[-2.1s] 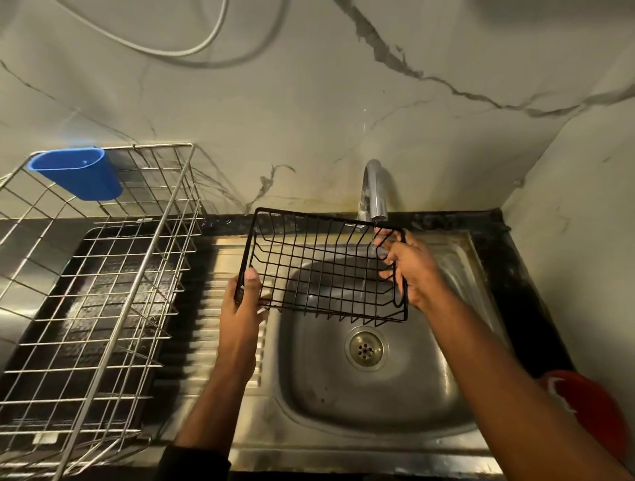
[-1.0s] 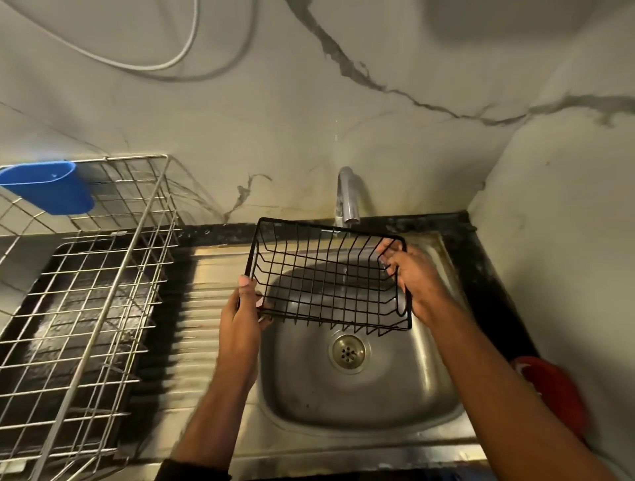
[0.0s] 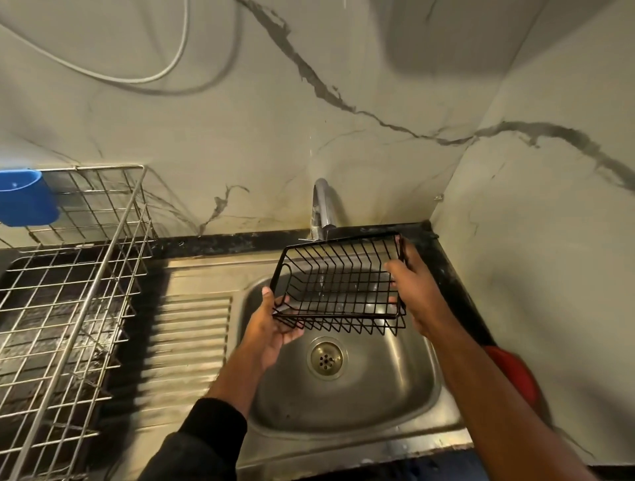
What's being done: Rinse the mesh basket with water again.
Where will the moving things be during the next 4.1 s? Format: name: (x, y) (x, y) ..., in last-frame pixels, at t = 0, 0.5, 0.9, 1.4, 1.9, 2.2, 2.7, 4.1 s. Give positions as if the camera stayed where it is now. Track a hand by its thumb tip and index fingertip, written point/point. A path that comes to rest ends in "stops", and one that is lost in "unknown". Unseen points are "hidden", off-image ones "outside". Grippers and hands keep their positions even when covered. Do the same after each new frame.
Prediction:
black wire mesh basket: (340, 285) (365, 294) (369, 294) (344, 290) (343, 291) (345, 292) (337, 288) (339, 290)
left hand: (269, 290)/(293, 303) (313, 274)/(315, 267) (330, 275)/(328, 270) (308, 272)/(312, 264) (305, 289)/(315, 270) (308, 284)/(315, 269) (299, 272)/(303, 269) (299, 274)/(298, 275)
right hand: (383, 257)/(398, 228) (416, 272)/(424, 240) (393, 262)/(399, 221) (337, 251)/(342, 219) (332, 259)/(336, 228) (329, 263)/(332, 234) (322, 268)/(327, 229) (319, 259)/(332, 192)

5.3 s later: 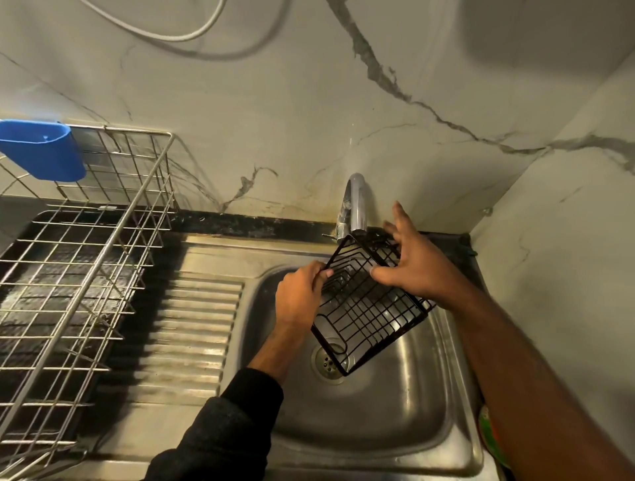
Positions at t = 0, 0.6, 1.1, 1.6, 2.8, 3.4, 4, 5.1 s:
black wire mesh basket: (368, 300) (385, 298) (402, 294) (378, 300) (305, 262) (295, 273) (326, 311) (387, 308)
left hand: (326, 267)/(323, 274) (331, 286)/(338, 278) (338, 286)/(346, 287) (316, 282)/(323, 278) (255, 273)/(246, 283) (267, 331)/(243, 319) (280, 365)/(264, 339) (325, 336)/(318, 313)
right hand: (372, 270)/(403, 197) (396, 269)/(400, 227) (434, 261)/(448, 231) (435, 301)/(449, 272) (363, 290)/(359, 260) (368, 257)/(359, 264) (377, 306)/(394, 319) (443, 327)/(448, 346)

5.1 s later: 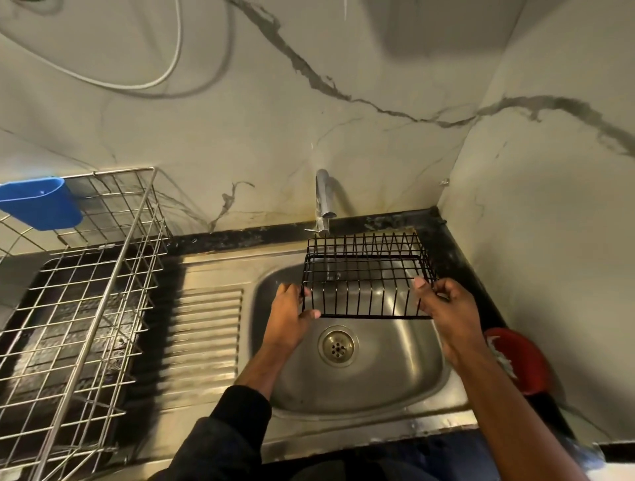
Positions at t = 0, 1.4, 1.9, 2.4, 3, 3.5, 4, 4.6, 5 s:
black wire mesh basket: (367, 276) (371, 280) (374, 281) (373, 279) (358, 276) (344, 274) (327, 278) (318, 278) (310, 281)
left hand: (320, 314)/(310, 294) (327, 319)/(316, 297) (330, 320)/(320, 297) (329, 318)/(318, 295) (316, 315)/(301, 293) (302, 317)/(286, 296) (288, 323)/(272, 304) (281, 327)/(264, 310) (271, 332)/(255, 316)
right hand: (415, 278)/(424, 295) (435, 287)/(435, 308) (440, 290)/(440, 310) (441, 286)/(442, 310) (423, 281)/(422, 299) (395, 278)/(404, 293) (379, 278)/(391, 295) (371, 271)/(379, 288) (364, 280)/(373, 292)

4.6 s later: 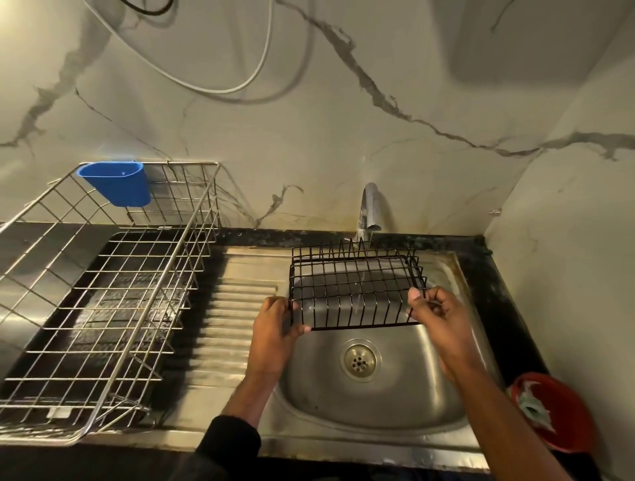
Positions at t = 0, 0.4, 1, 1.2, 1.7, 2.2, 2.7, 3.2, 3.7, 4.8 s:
black wire mesh basket: (355, 287) (347, 288) (338, 289) (336, 290) (333, 293) (330, 297) (360, 315) (374, 307) (407, 298) (396, 289)
left hand: (313, 328)/(299, 308) (302, 331)/(290, 312) (293, 333)/(279, 313) (290, 336)/(275, 316) (288, 343)/(275, 322) (289, 352)/(272, 332) (302, 300)/(310, 303) (306, 259)/(319, 270) (345, 271)/(361, 282) (337, 251)/(342, 260)
right hand: (410, 288)/(415, 307) (402, 296)/(408, 310) (395, 296)/(400, 309) (393, 297)/(398, 309) (391, 301)/(398, 314) (388, 301)/(396, 315) (414, 311)/(412, 310) (425, 302)/(437, 274) (436, 263)/(450, 245) (453, 263)/(450, 256)

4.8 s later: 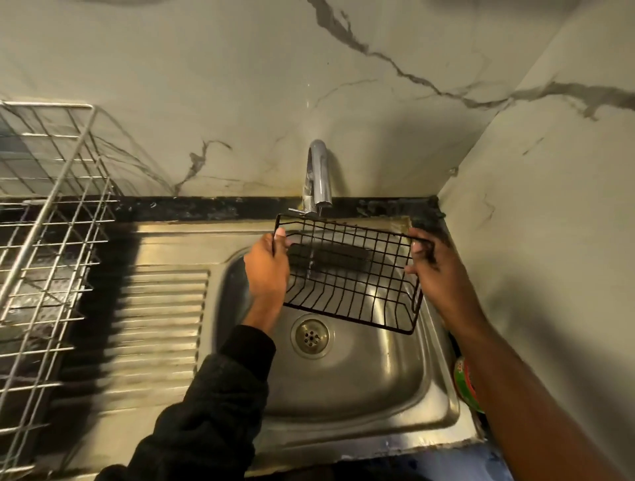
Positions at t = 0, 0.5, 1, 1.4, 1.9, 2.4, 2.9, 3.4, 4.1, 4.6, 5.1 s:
black wire mesh basket: (350, 273) (276, 269) (239, 263) (281, 306) (318, 307) (312, 288) (308, 272) (307, 292) (307, 288) (305, 285) (303, 280)
left hand: (279, 229)/(286, 240) (217, 257)/(216, 259) (175, 269)/(168, 264) (189, 264)/(195, 284) (236, 269)/(236, 284) (230, 265)/(237, 278) (302, 309)/(281, 289) (320, 333)/(324, 286) (327, 313)/(316, 270) (264, 258)/(279, 257) (212, 234)/(283, 244)
right hand: (414, 242)/(409, 231) (333, 237)/(328, 237) (302, 221)/(298, 219) (351, 258)/(351, 264) (406, 285)/(402, 281) (386, 296)/(390, 271) (391, 287)/(376, 281) (325, 264)/(321, 257) (307, 255)/(319, 245) (308, 247)/(318, 248) (312, 239)/(316, 238)

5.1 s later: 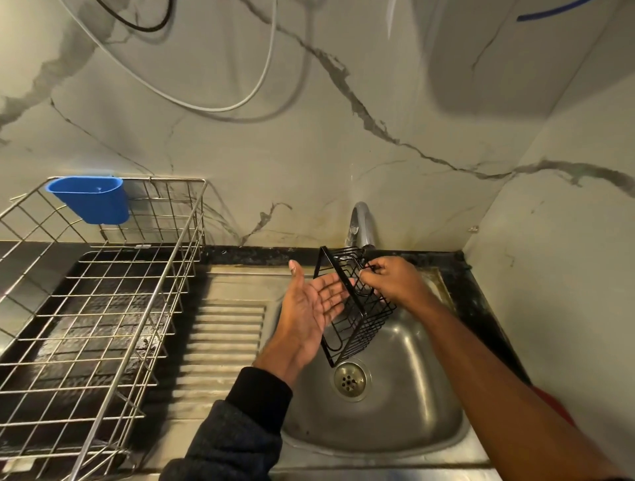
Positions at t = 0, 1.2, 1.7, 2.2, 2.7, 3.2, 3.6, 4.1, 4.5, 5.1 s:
black wire mesh basket: (353, 305) (342, 292) (344, 307) (336, 297) (322, 286) (345, 290) (388, 298) (410, 307) (389, 315) (354, 310)
left hand: (292, 262)/(337, 277) (301, 264)/(333, 269) (298, 254)/(316, 264) (291, 268)/(323, 279) (317, 283)/(339, 272) (341, 281)/(352, 271) (350, 271)/(370, 271) (371, 259)/(386, 262) (360, 264)/(371, 260) (322, 258)/(338, 258)
right hand: (360, 273)/(363, 274) (392, 272)/(393, 268) (371, 286)/(383, 258) (364, 280)/(364, 266) (346, 268)/(350, 265) (367, 269)/(366, 266) (412, 287)/(418, 268) (410, 314)/(425, 310) (405, 294)/(410, 288) (376, 272)/(373, 265)

